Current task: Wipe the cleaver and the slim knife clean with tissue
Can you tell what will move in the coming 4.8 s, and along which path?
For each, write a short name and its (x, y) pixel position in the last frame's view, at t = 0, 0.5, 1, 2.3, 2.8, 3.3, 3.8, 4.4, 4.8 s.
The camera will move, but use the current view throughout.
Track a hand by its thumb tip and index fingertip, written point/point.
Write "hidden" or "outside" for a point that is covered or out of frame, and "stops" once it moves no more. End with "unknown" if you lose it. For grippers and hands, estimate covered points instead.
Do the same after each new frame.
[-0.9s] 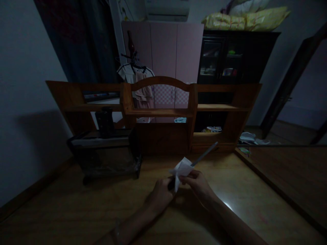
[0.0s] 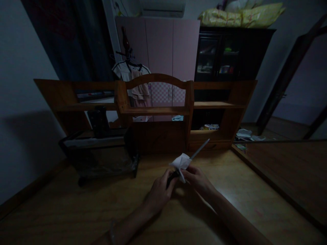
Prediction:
white tissue: (181, 164) (180, 166) (181, 165) (186, 161) (193, 157) (192, 156) (202, 149) (185, 162) (195, 154)
left hand: (177, 178)/(179, 175) (173, 175)/(176, 187) (179, 177)/(181, 179) (175, 174)/(175, 183) (176, 176)/(176, 186) (177, 175)/(178, 185) (175, 175)/(180, 184) (175, 175)/(179, 175) (174, 176)/(176, 169)
right hand: (182, 170)/(178, 169) (181, 172)/(177, 171) (182, 170)/(178, 171) (187, 165)/(186, 168) (193, 162)/(190, 163) (193, 159)/(191, 158) (202, 152)/(199, 151) (186, 167)/(185, 167) (194, 159)/(193, 160)

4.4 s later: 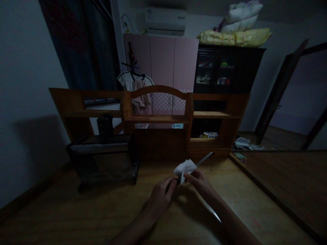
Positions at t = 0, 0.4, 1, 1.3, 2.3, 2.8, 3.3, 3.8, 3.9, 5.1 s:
white tissue: (185, 169) (194, 162) (198, 160) (198, 159) (189, 166) (189, 162) (188, 165) (192, 162) (192, 162) (190, 166)
left hand: (175, 182)/(179, 183) (174, 183)/(176, 176) (170, 180)/(171, 172) (171, 179)/(175, 180) (169, 178)/(170, 174) (169, 178)/(171, 176) (171, 179)/(172, 179) (171, 179)/(172, 178) (171, 179)/(172, 179) (182, 191)/(181, 189)
right hand: (186, 174)/(185, 174) (193, 167)/(193, 167) (198, 164)/(196, 162) (199, 164)/(197, 161) (192, 177)/(189, 168) (196, 167)/(194, 165) (192, 167)/(189, 170) (194, 166)/(193, 165) (195, 166)/(193, 166) (192, 168)/(189, 169)

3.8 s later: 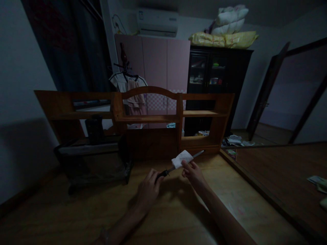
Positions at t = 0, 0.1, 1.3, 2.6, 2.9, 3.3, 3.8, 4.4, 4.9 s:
slim knife with black handle: (178, 165) (179, 166) (178, 171) (178, 170) (177, 171) (176, 170) (174, 171) (174, 171) (176, 170)
white tissue: (182, 159) (182, 159) (180, 163) (180, 163) (179, 162) (179, 162) stops
left hand: (162, 176)/(163, 176) (162, 176)/(163, 176) (171, 186)/(172, 185) (166, 186)/(165, 185) (165, 186)/(166, 185) (168, 185)/(168, 187) (170, 184)/(167, 190) (171, 184)/(170, 189) (166, 184)/(168, 185)
right hand: (184, 162)/(183, 162) (184, 162)/(183, 163) (181, 164)/(179, 166) (179, 169)/(178, 167) (180, 166)/(179, 167) stops

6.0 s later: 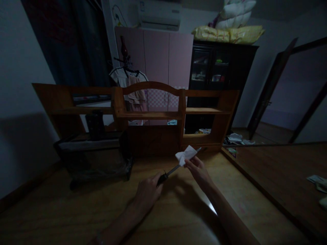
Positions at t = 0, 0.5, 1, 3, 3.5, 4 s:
slim knife with black handle: (178, 165) (181, 167) (179, 166) (164, 162) stops
white tissue: (185, 155) (202, 149) (180, 161) (169, 174) stops
left hand: (162, 182)/(163, 176) (169, 180)/(165, 176) (167, 179)/(166, 176) (163, 169)/(161, 176) stops
right hand: (187, 160)/(186, 157) (201, 153)/(199, 153) (181, 165)/(180, 165) unknown

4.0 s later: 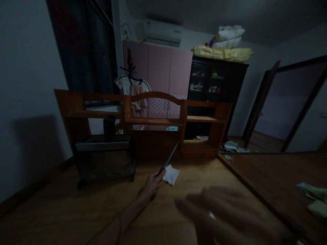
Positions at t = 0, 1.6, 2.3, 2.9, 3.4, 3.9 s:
slim knife with black handle: (167, 163) (173, 163) (177, 166) stops
white tissue: (171, 175) (172, 165) (173, 168) (176, 166) (186, 159) (174, 166)
left hand: (165, 170)/(164, 177) (169, 174)/(170, 178) (170, 177)/(171, 182) (173, 176)/(171, 183) (172, 178)/(170, 184) (169, 174)/(169, 185)
right hand: (211, 205)/(203, 191) (175, 169)/(173, 164) (174, 171)/(173, 168) (178, 167)/(177, 166) (189, 159)/(187, 157) (177, 166)/(176, 167)

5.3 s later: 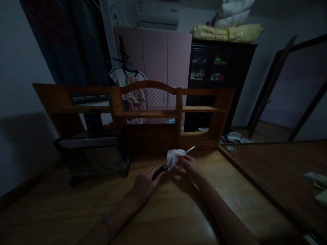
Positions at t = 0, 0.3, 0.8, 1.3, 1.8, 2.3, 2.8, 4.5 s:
white tissue: (175, 157) (177, 154) (181, 152) (185, 153) (190, 152) (192, 153) (181, 152) hidden
left hand: (163, 174)/(163, 167) (163, 174)/(163, 167) (163, 174)/(163, 167) (164, 175)/(163, 170) (164, 177)/(163, 171) (164, 176)/(163, 172) (162, 173)/(161, 170) (164, 174)/(163, 174)
right hand: (179, 156)/(177, 156) (181, 154)/(179, 153) (185, 152)/(183, 151) (189, 152)/(187, 151) (195, 150)/(193, 149) (197, 150)/(196, 150) (186, 151)/(184, 152) unknown

